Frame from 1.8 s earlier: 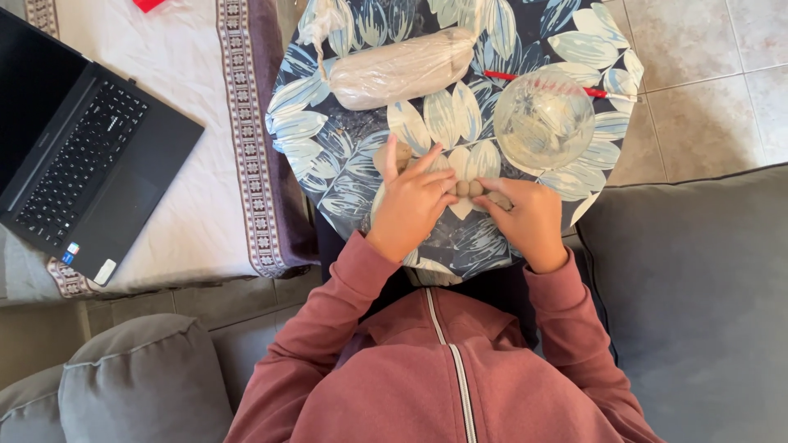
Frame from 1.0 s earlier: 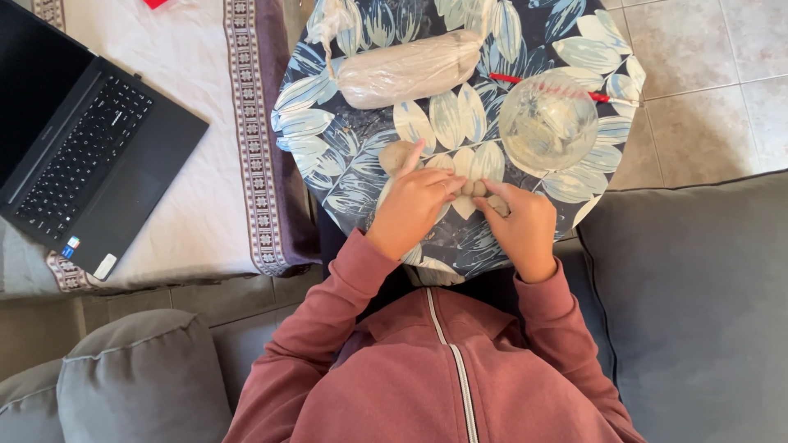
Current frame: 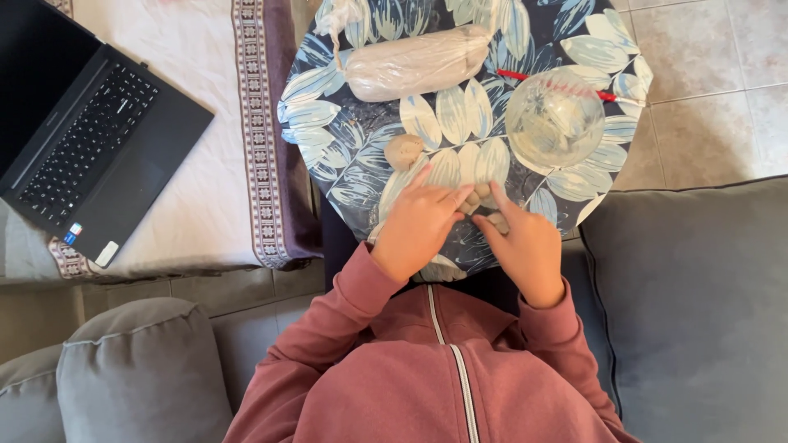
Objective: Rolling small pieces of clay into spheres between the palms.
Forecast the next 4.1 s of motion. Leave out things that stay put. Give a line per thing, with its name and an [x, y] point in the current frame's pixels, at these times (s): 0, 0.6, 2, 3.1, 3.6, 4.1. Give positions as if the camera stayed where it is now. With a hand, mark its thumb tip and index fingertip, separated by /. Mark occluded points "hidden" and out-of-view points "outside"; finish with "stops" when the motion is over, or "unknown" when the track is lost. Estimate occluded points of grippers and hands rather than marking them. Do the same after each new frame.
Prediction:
cluster of small clay balls: [474, 198] [471, 205] hidden hidden hidden [480, 232]
left hand: [465, 214]/[474, 183] [467, 221]/[487, 185] [462, 181]/[422, 112] [478, 193]/[544, 153] [440, 221]/[497, 117] [451, 305]/[442, 174]
right hand: [473, 219]/[491, 184] [475, 214]/[485, 186] [472, 246]/[461, 168] [496, 316]/[570, 273] [517, 307]/[500, 285] [535, 204]/[555, 249]

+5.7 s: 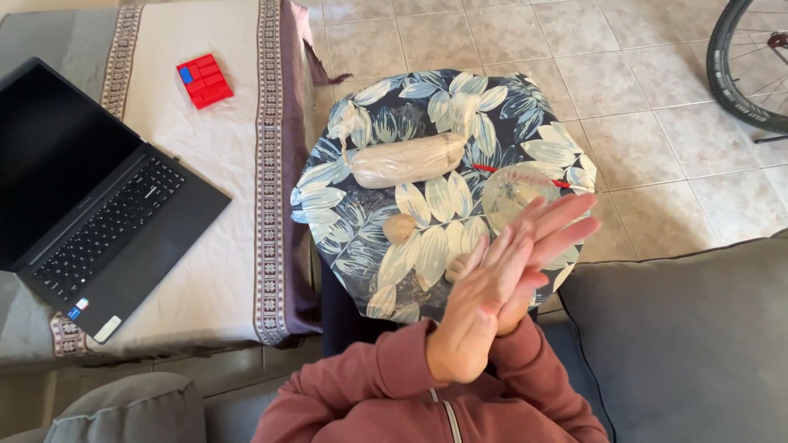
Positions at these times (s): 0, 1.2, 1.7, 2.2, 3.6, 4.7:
small clay ball: hidden hidden hidden [484, 266] [483, 284] [486, 285]
left hand: [528, 238]/[534, 218] [484, 282]/[473, 206] [464, 241]/[474, 160] [464, 246]/[507, 189] [463, 255]/[489, 189] [456, 294]/[470, 201]
right hand: [499, 339]/[527, 282] [579, 347]/[589, 246] [581, 297]/[586, 212] [579, 255]/[601, 172] [597, 318]/[631, 242] [581, 301]/[606, 222]

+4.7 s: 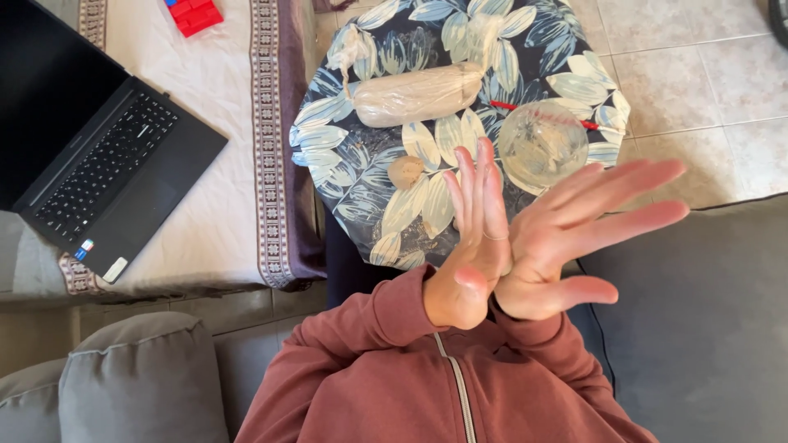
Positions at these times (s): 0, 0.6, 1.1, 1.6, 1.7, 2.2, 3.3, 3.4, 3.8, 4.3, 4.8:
small clay ball: [506, 265] [504, 259] [497, 258] [490, 258] [476, 249] [472, 251] [499, 253] [501, 253] [469, 238] [521, 258] [502, 246]
left hand: [473, 283]/[494, 166] [477, 258]/[491, 151] [475, 258]/[491, 148] [526, 249]/[468, 141] [417, 200]/[454, 126] [409, 201]/[433, 116] [488, 229]/[507, 162] [488, 216]/[516, 227] [458, 196]/[498, 177] [511, 295]/[508, 217] [510, 251]/[515, 223]
right hand: [614, 285]/[657, 193] [608, 293]/[651, 200] [601, 283]/[635, 192] [594, 276]/[616, 179] [617, 275]/[609, 173] [568, 268]/[568, 164] [556, 272]/[587, 193] [594, 251]/[623, 173] [473, 247]/[479, 214] [541, 260]/[513, 240] [509, 253]/[505, 236]

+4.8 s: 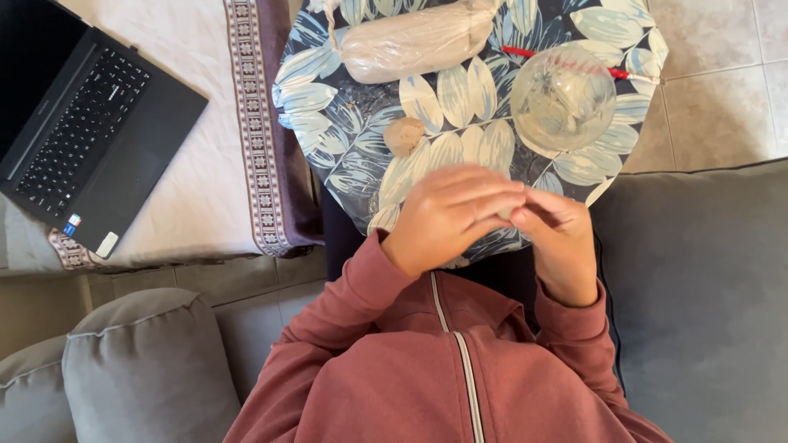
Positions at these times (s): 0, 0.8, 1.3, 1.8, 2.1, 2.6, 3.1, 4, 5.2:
small clay ball: [507, 212] [503, 167] [501, 168] [497, 172] [498, 170] [497, 176] [500, 173] hidden hidden
large clay lump: [404, 135] [404, 135] [404, 135] [404, 135] [404, 135] [404, 135] [404, 135] [404, 135] [456, 173]
left hand: [516, 222]/[524, 190] [471, 205]/[486, 156] [470, 202]/[484, 165] [468, 206]/[485, 164] [469, 207]/[487, 154] [467, 201]/[487, 164] [474, 200]/[493, 160] [479, 198]/[490, 150] [459, 192]/[460, 146]
right hand: [516, 215]/[512, 195] [495, 178]/[506, 147] [500, 174]/[508, 148] [499, 177]/[499, 154] [486, 184]/[502, 147] [488, 184]/[496, 163] [497, 180]/[502, 160] [486, 187]/[510, 145] [446, 187]/[465, 141]

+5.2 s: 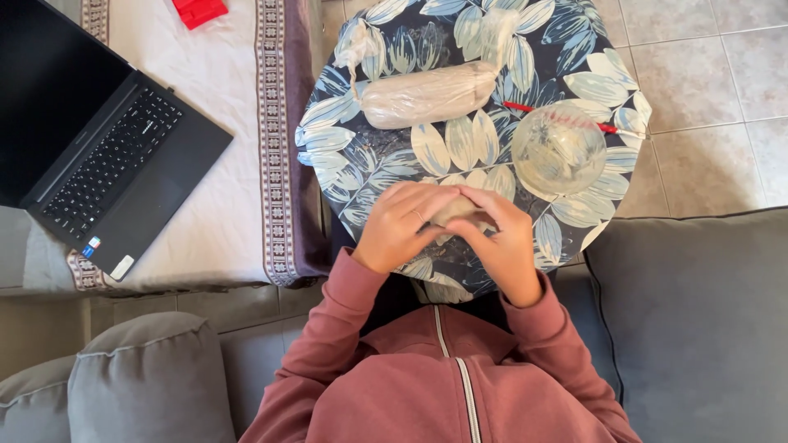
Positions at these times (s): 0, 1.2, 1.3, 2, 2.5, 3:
large clay lump: [453, 212] [444, 210] [441, 210] [440, 214] [425, 189] hidden
small clay piece: hidden hidden hidden hidden [534, 213] [481, 224]
left hand: [456, 230]/[456, 189] [456, 232]/[444, 186] [455, 233]/[442, 187] [444, 243]/[447, 193] [444, 196]/[429, 158] [461, 229]/[471, 196]
right hand: [444, 225]/[461, 185] [482, 196]/[467, 191] [472, 204]/[464, 198] [451, 214]/[456, 252] [562, 201]/[497, 218] [489, 226]/[463, 218]

